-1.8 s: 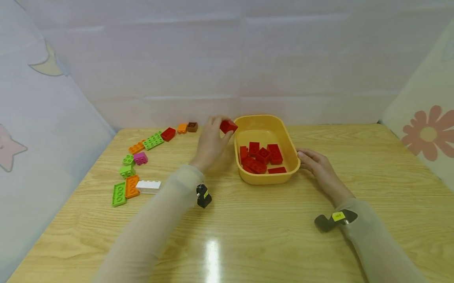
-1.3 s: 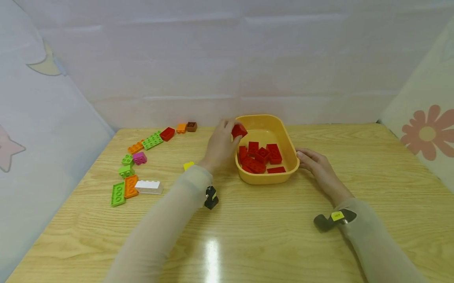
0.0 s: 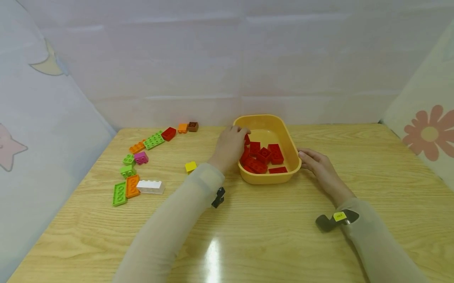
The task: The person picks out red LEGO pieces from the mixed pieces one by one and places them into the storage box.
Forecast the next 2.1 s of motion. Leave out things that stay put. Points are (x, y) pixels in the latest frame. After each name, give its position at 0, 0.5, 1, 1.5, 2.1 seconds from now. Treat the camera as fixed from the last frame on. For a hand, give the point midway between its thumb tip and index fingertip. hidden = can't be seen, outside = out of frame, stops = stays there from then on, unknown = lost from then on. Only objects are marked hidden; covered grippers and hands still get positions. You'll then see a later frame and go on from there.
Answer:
left hand: (252, 137) (253, 137) (252, 137) (250, 133) (223, 123)

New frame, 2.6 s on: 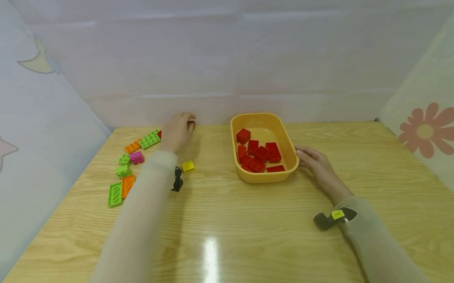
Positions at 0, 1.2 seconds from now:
red LEGO brick: (160, 134) (170, 131)

